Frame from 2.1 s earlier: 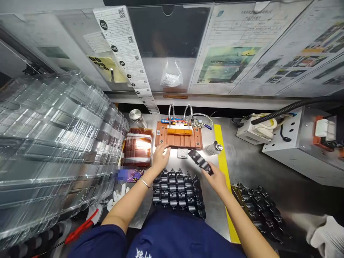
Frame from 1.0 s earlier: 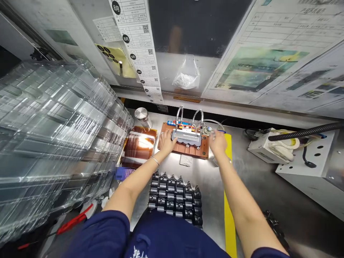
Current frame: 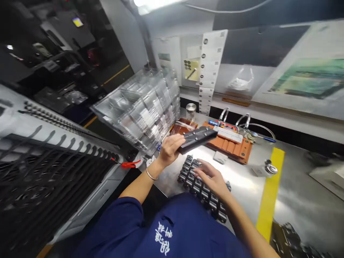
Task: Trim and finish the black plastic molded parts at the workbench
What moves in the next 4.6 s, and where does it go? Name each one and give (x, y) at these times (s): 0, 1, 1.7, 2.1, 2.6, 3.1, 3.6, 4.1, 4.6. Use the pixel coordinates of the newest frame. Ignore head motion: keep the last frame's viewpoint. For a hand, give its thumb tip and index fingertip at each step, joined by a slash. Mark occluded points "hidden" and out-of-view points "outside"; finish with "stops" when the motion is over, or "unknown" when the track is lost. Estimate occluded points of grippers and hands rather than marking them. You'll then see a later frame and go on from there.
black plastic molded part: (197, 139) (112, 111) (112, 111) (112, 111) (112, 111) (112, 111) (112, 111) hidden hidden
amber film strip: hidden hidden (181, 138) (183, 134) (185, 142) (196, 136) (237, 156) (251, 161) (246, 152)
clear film backing liner: hidden hidden hidden hidden hidden (186, 146) (180, 138) hidden hidden
left hand: (177, 146)/(183, 140) (167, 137)/(168, 141) unknown
right hand: (196, 171)/(193, 161) (182, 145)/(181, 146) (185, 147)/(184, 149) (181, 139)/(181, 139) (188, 141)/(185, 145) (207, 139)/(210, 141) (245, 161)/(247, 163) (248, 166)/(242, 166) (253, 163)/(245, 161)

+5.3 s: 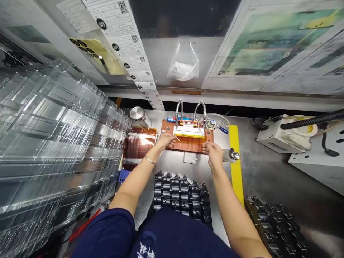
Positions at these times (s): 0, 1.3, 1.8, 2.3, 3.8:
amber film strip: (190, 143) (188, 135) (188, 134) (188, 135) hidden
left hand: (177, 137)/(175, 138) (175, 134)/(170, 134) (176, 133)/(171, 134) (165, 134)/(163, 137) (178, 139)/(179, 136)
right hand: (205, 142)/(206, 144) (202, 139)/(204, 140) (202, 138)/(204, 140) (205, 167)/(209, 167) unknown

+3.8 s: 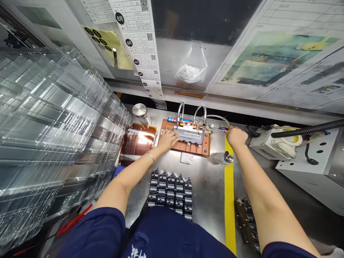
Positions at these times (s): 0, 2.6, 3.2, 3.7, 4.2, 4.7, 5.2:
black plastic molded part: (188, 135) outside stops
left hand: (178, 139)/(179, 136) outside outside outside outside (112, 186)/(118, 178) (114, 166)/(122, 171)

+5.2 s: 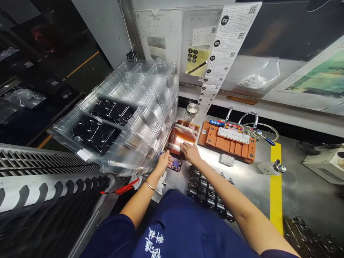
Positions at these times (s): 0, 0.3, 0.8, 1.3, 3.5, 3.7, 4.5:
amber film strip: hidden (180, 143) (187, 149) (199, 169) hidden outside outside
left hand: (168, 150)/(172, 156) (168, 143)/(171, 145) (186, 157)/(190, 154) (197, 176)/(204, 178) unknown
right hand: (182, 150)/(180, 145) (183, 153)/(179, 149) (187, 155)/(185, 150) (203, 173)/(200, 178) outside outside outside

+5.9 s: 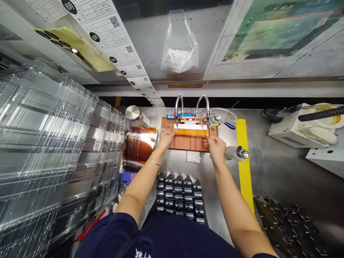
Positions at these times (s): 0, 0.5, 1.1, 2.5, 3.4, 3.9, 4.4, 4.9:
black plastic molded part: hidden hidden hidden (191, 131) (189, 144) (188, 190) outside (3, 126)
left hand: (177, 130)/(171, 136) (177, 129)/(171, 135) (178, 130)/(172, 134) (185, 142)/(187, 139) (178, 149)/(171, 142) (164, 217)/(178, 212) unknown
right hand: (207, 137)/(207, 138) (206, 136)/(207, 138) (205, 135)/(208, 139) (203, 141)/(202, 133) (205, 152)/(206, 139) (183, 212)/(180, 205) (168, 229)/(167, 210) (139, 177)/(136, 164)

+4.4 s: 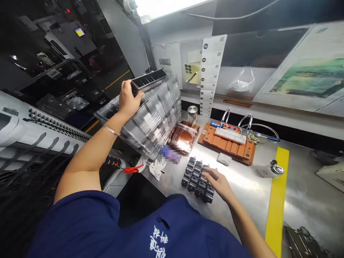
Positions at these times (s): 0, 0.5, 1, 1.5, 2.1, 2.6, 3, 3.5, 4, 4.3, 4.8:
black plastic molded part: (149, 81) (157, 90) (157, 90) (157, 90) (157, 90) (157, 90) (157, 90) hidden hidden hidden hidden
amber film strip: hidden hidden (181, 141) (182, 139) (188, 139) (212, 150) (244, 166) (260, 165) (253, 159) (244, 145) (232, 142)
blue-handled valve lever: (272, 139) (272, 139) (272, 139) (272, 139) (272, 139) (272, 139) (272, 139) (282, 138) (271, 143) stops
left hand: (143, 94)/(136, 83) (167, 153)/(175, 145) (171, 145)/(172, 147) (181, 144)/(182, 144) (186, 148)/(187, 149) (180, 141)/(179, 142) (175, 140)/(172, 139) (270, 143)/(272, 145) (277, 155)/(275, 157) (232, 142)/(227, 143) (222, 134)/(219, 135)
right hand: (204, 173)/(202, 169) (181, 150)/(183, 141) (186, 147)/(182, 144) (180, 143)/(181, 142) (187, 144)/(185, 147) (225, 155)/(227, 158) (247, 168)/(247, 172) (258, 175)/(249, 173) (255, 169)/(246, 167) (266, 149)/(264, 151) (250, 144)/(250, 145)

